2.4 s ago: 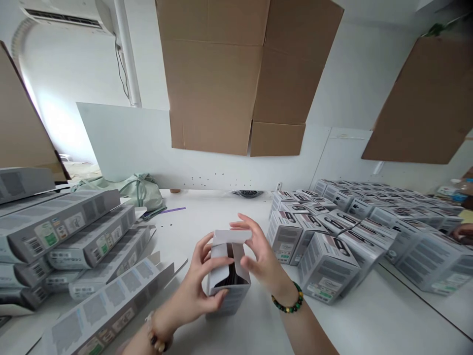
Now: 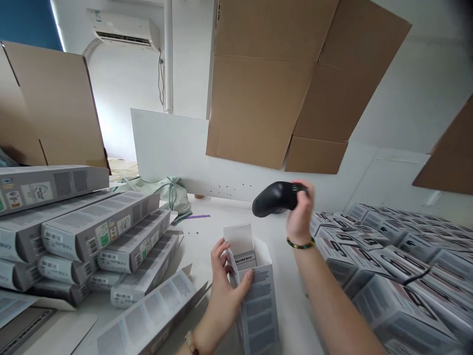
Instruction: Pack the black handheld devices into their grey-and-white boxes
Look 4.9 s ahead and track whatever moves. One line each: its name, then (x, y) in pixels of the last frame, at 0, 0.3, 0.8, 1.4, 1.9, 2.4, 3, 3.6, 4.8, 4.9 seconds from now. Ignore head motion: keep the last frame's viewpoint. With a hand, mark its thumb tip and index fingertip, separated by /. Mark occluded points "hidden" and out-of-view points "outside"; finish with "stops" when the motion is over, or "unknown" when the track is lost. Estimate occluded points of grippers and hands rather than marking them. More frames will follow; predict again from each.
grey-and-white box: (255, 299) (260, 307) (263, 299) (263, 306) (264, 307) (292, 295) (361, 310) stops
grey-and-white box: (149, 318) (149, 318) (149, 318) (149, 318) (149, 318) (149, 318) (219, 268) (274, 291) (287, 313) (291, 314)
black handheld device: (279, 198) (275, 252) (266, 278) hidden hidden hidden hidden hidden hidden hidden
left hand: (247, 267)/(229, 246) (259, 285)/(240, 255) (263, 289)/(261, 273) (261, 289)/(257, 273) (265, 292)/(258, 277) (246, 268)/(244, 253) (235, 257)/(228, 235) (259, 280)/(257, 256) (283, 329)/(280, 289) (275, 317)/(272, 281)
right hand: (298, 193)/(288, 184) (288, 242)/(278, 226) (288, 253)/(274, 240) (274, 293)/(263, 283) (277, 293)/(265, 286) (303, 290)/(293, 273) (256, 309)/(256, 260) (285, 276)/(256, 253) (306, 274)/(292, 239) (289, 298)/(289, 231)

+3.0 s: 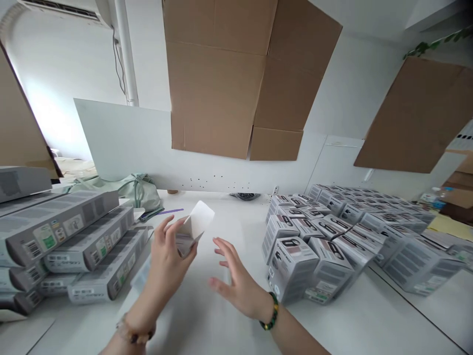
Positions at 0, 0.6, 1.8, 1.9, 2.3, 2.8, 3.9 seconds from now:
grey-and-white box: (171, 251) (217, 261) (226, 275) (224, 273) (214, 257) (202, 265) (221, 255)
left hand: (195, 241)/(187, 223) (216, 257)/(214, 237) (229, 290)/(229, 260) (224, 282)/(224, 255) (217, 260)/(203, 245) (212, 264)/(226, 260) (222, 264)/(209, 237)
right hand: (207, 280)/(212, 241) (231, 249)/(213, 235) (243, 243)/(239, 218) (229, 264)/(238, 212) (234, 239)/(229, 237) (223, 259)/(215, 249) (225, 245)/(221, 248)

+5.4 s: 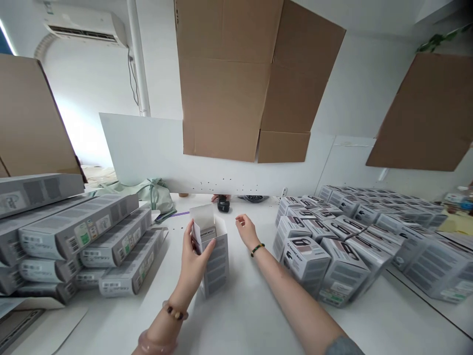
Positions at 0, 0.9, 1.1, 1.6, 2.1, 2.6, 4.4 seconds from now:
grey-and-white box: (213, 256) (216, 260) (219, 265) (220, 261) (222, 261) (222, 265) (269, 223)
black handheld device: (223, 204) (248, 189) (216, 221) (222, 244) (222, 244) hidden hidden
left hand: (213, 236)/(193, 219) (213, 242)/(200, 223) (216, 245)/(202, 226) (222, 249)/(219, 240) (221, 249)/(209, 227) (224, 250)/(218, 239) (206, 246)/(211, 242)
right hand: (234, 218)/(234, 218) (254, 185)/(257, 173) (218, 215)/(222, 202) (229, 223)/(222, 217) (232, 221)/(219, 216) (219, 255)/(215, 243) (222, 277)/(211, 278)

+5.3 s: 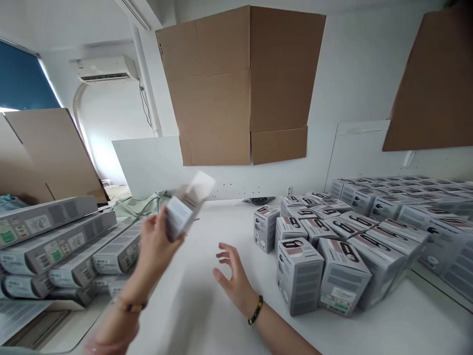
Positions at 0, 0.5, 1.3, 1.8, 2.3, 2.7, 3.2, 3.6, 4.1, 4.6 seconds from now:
grey-and-white box: (177, 217) (222, 269) (217, 270) (216, 277) (221, 273) (225, 269) (194, 246) (186, 250) (186, 259) (193, 259)
black handheld device: hidden hidden hidden hidden hidden (220, 212) (220, 212) (218, 215) (204, 194) (203, 241)
left hand: (183, 232)/(165, 208) (221, 250)/(217, 231) (211, 274)/(219, 259) (214, 277)/(217, 259) (218, 284)/(223, 264) (226, 275)/(210, 245) (192, 237)/(175, 237) (188, 237)/(177, 228) (197, 251)/(188, 229) (207, 260)/(205, 230)
right hand: (215, 270)/(219, 247) (227, 253)/(227, 232) (219, 279)/(230, 248) (218, 263)/(215, 261) (239, 243)/(238, 240) (246, 236)/(239, 228) (225, 222)/(228, 220) (213, 215)/(216, 212) (219, 185)/(218, 177) (203, 242)/(206, 239)

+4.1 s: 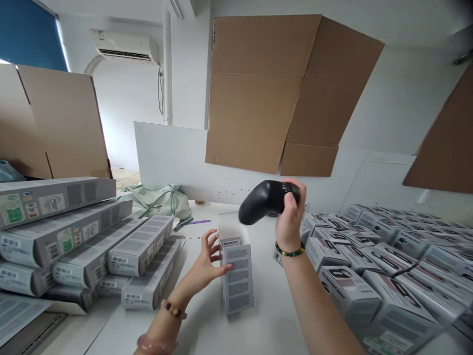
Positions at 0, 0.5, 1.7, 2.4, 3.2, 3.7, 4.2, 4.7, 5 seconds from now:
grey-and-white box: (285, 250) (285, 250) (285, 250) (285, 250) (285, 250) (303, 241) (309, 241) stops
grey-and-white box: (236, 274) (245, 274) (253, 284) (252, 286) (263, 221) (299, 217) (298, 222) stops
grey-and-white box: (142, 245) (142, 245) (142, 245) (142, 245) (142, 245) (142, 245) (142, 245) (162, 240) (264, 263)
black handheld device: (268, 201) (250, 254) hidden hidden hidden hidden hidden hidden hidden
left hand: (232, 262)/(218, 234) (242, 274)/(239, 238) (252, 273)/(242, 248) (248, 270)/(246, 259) (265, 208)/(263, 203) (297, 214)/(294, 210) (232, 199)/(225, 193) (201, 227)/(198, 217) (263, 275)/(258, 252)
right hand: (283, 194)/(279, 184) (244, 253)/(244, 250) (263, 272)/(253, 252) (257, 274)/(251, 272) (259, 285)/(255, 282) (261, 283)/(259, 285) (275, 273)/(266, 277) (265, 275)/(258, 277) (263, 281)/(270, 244)

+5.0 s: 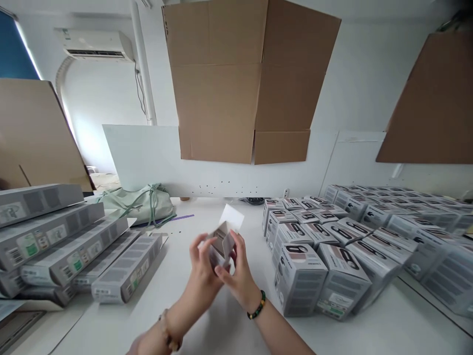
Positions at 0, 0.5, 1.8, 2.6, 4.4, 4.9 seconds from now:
grey-and-white box: (222, 248) (210, 275) (186, 260) (208, 268) (224, 248) (261, 238)
black handheld device: hidden (210, 207) (214, 196) (216, 241) hidden hidden
left hand: (223, 259)/(214, 239) (215, 267)/(214, 240) (199, 244)/(186, 229) (215, 265)/(202, 238) unknown
right hand: (217, 264)/(229, 231) (219, 270)/(227, 244) (231, 188)/(227, 183) (211, 234)/(213, 227) (216, 261)/(203, 254) (209, 281)/(197, 287)

